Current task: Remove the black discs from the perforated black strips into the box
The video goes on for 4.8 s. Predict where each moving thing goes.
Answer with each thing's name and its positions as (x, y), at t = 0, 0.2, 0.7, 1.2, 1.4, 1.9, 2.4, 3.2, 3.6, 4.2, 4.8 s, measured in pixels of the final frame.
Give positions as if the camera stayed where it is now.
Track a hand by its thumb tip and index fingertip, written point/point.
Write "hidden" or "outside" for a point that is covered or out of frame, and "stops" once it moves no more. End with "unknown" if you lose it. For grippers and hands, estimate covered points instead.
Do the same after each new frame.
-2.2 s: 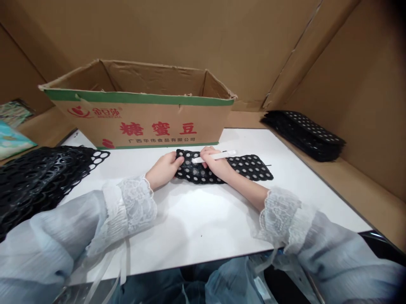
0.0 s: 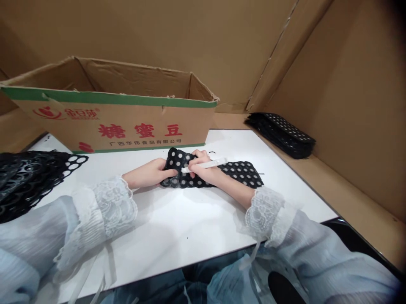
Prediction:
white pen-shaped tool: (205, 165) (203, 166) (200, 164) (200, 166) (199, 167) (192, 173) (206, 158) (210, 159) (209, 159) (196, 167) (201, 159)
left hand: (179, 172)/(170, 179) (180, 169)/(174, 177) (177, 168)/(171, 179) (177, 177)/(163, 184) (177, 176)/(165, 184) (179, 176)/(166, 186) (175, 171)/(175, 174) (178, 157)/(180, 157) (178, 157)/(177, 167) (179, 165)/(178, 167) (174, 155)/(166, 167)
right hand: (190, 167)/(193, 177) (188, 165)/(191, 176) (185, 160)/(188, 168) (185, 168)/(188, 176) (184, 167)/(187, 176) (177, 169)/(183, 176) (191, 156)/(192, 164) (195, 151)/(194, 162) (194, 151)/(191, 161) (180, 156)/(185, 162) (185, 155)/(191, 165)

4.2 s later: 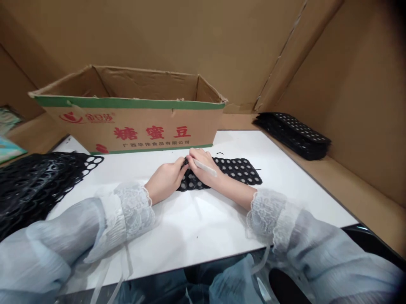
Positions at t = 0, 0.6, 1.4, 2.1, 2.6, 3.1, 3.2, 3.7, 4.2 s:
white pen-shaped tool: (204, 167) (210, 160) (206, 164) (208, 163) (206, 164) (211, 160) (212, 161) (215, 171) (209, 176)
left hand: (187, 166)/(187, 167) (183, 156)/(175, 167) (180, 154)/(178, 164) (185, 168)/(185, 172) (186, 164)/(183, 173) (191, 166)/(186, 177) (191, 165)/(186, 175) (187, 182)/(180, 181) (188, 182)/(178, 183)
right hand: (189, 156)/(194, 163) (194, 156)/(199, 165) (192, 164)/(196, 177) (193, 164)/(197, 176) (189, 165)/(194, 177) (196, 163)/(201, 173) (198, 163)/(202, 175) (197, 170)/(199, 182) (192, 175)/(199, 184)

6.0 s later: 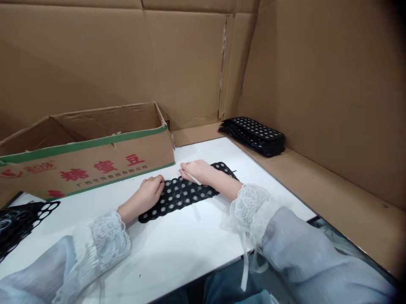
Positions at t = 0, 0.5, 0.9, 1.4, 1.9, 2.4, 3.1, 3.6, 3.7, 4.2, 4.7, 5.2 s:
white pen-shaped tool: (190, 177) (186, 175) (189, 172) (181, 186) (185, 176) (184, 177) (186, 178) (188, 177) (186, 178) (187, 182) (183, 173) (182, 175)
left hand: (163, 182)/(164, 186) (160, 185)/(165, 186) (160, 185)/(165, 187) (167, 185)/(164, 191) (168, 186)/(166, 190) (168, 190)/(169, 190) (169, 188)/(168, 190) (170, 193)/(169, 196) (171, 191)/(169, 195) (169, 188)/(163, 189) (166, 200)/(165, 192) (164, 198)/(162, 198)
right hand: (180, 172)/(183, 173) (174, 178)/(176, 186) (177, 176)/(177, 185) (169, 181)/(172, 186) (176, 182)/(182, 190) (172, 180)/(178, 189) (176, 187)/(184, 195) (174, 185)/(182, 194) (172, 184)/(180, 193) (171, 184)/(177, 189) (172, 179)/(177, 179) (174, 180)/(180, 177)

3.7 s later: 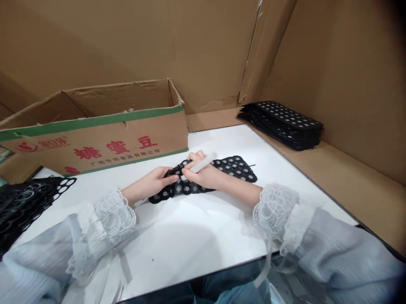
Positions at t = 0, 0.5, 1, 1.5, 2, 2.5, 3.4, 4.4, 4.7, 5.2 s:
white pen-shaped tool: (199, 165) (200, 170) (196, 160) (195, 161) (190, 162) (201, 160) (198, 163) stops
left hand: (182, 177)/(179, 182) (179, 174)/(173, 175) (176, 186)/(175, 178) (174, 185)/(171, 184) (175, 181)/(171, 185) (177, 186)/(172, 183) (179, 185)/(173, 185) (179, 185)/(175, 182) (181, 188)/(173, 187) (178, 184)/(173, 185)
right hand: (184, 170)/(192, 181) (182, 170)/(188, 177) (184, 165)/(188, 166) (186, 166)/(192, 163) (184, 169)/(188, 165) (191, 164)/(197, 161) (191, 169)/(195, 166) (188, 164)/(193, 164) stops

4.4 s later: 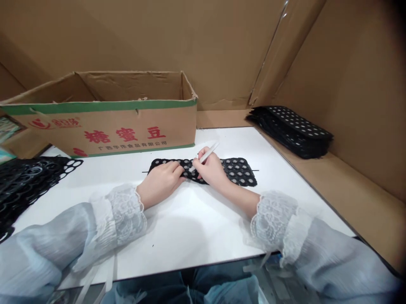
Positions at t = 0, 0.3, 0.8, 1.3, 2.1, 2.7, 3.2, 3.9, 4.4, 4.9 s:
black perforated strip: (203, 171) (203, 173) (204, 173) (203, 172) (200, 175) (200, 174) (200, 175) (196, 178) (197, 176) (193, 179)
white pen-shaped tool: (204, 157) (204, 158) (204, 157) (205, 157) (199, 156) (210, 149) (204, 155) (206, 157) (199, 168) (207, 158)
left hand: (185, 179)/(180, 175) (186, 182)/(178, 180) (183, 178)/(178, 179) (184, 178)/(180, 177) (179, 176)/(178, 173) (180, 165)/(182, 159) (178, 164)/(181, 165) (179, 163)/(177, 169) (179, 164)/(176, 171) (179, 177)/(181, 174)
right hand: (196, 159)/(201, 160) (195, 163)/(199, 162) (195, 162)/(199, 162) (195, 162)/(200, 159) (191, 163)/(194, 162) (194, 151)/(197, 154) (196, 151)/(199, 160) (200, 153)/(202, 163) (188, 163)/(192, 171) (197, 158)/(204, 172)

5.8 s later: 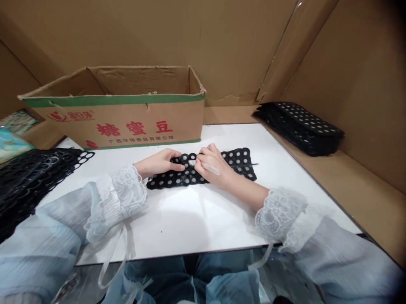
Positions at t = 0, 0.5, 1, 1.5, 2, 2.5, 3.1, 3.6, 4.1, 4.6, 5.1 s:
white pen-shaped tool: (206, 166) (217, 151) (213, 156) (218, 151) (216, 151) (215, 152) (206, 160) (214, 154) (211, 159) (207, 159) (207, 160)
left hand: (187, 168)/(184, 168) (187, 161)/(185, 166) (187, 159)/(183, 166) (185, 160)/(185, 164) (182, 159)/(181, 160) (184, 158)/(180, 161) (191, 162)/(184, 168) (189, 158)/(185, 164) (192, 170)/(187, 169) (191, 165)/(186, 165) (191, 162)/(183, 159)
right hand: (196, 161)/(200, 170) (210, 149)/(213, 161) (204, 156)/(208, 166) (209, 150)/(212, 161) (208, 151)/(210, 163) (208, 150)/(210, 162) (196, 155)/(199, 165) (206, 153)/(210, 166) (201, 157)/(205, 169) (197, 157)/(198, 163) (198, 154)/(201, 160)

